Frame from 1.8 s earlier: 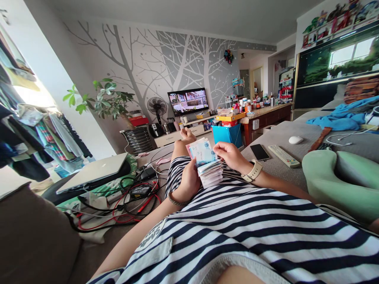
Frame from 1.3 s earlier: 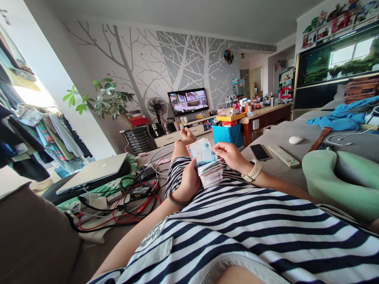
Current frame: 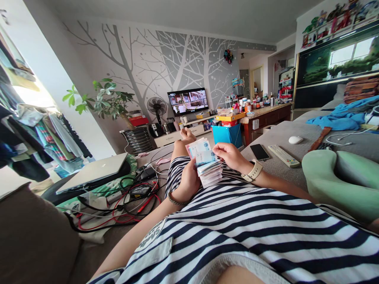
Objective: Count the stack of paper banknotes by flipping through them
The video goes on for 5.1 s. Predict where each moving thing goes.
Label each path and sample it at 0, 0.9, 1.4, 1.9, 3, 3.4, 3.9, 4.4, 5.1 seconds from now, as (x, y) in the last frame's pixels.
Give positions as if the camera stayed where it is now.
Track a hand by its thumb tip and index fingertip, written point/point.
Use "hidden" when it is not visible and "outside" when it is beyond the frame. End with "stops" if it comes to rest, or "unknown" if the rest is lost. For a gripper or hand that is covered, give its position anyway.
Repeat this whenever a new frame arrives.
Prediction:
left hand: (201, 157)/(205, 154) (200, 157)/(204, 156) (204, 160)/(203, 162) (200, 156)/(203, 158) (200, 157)/(206, 154) stops

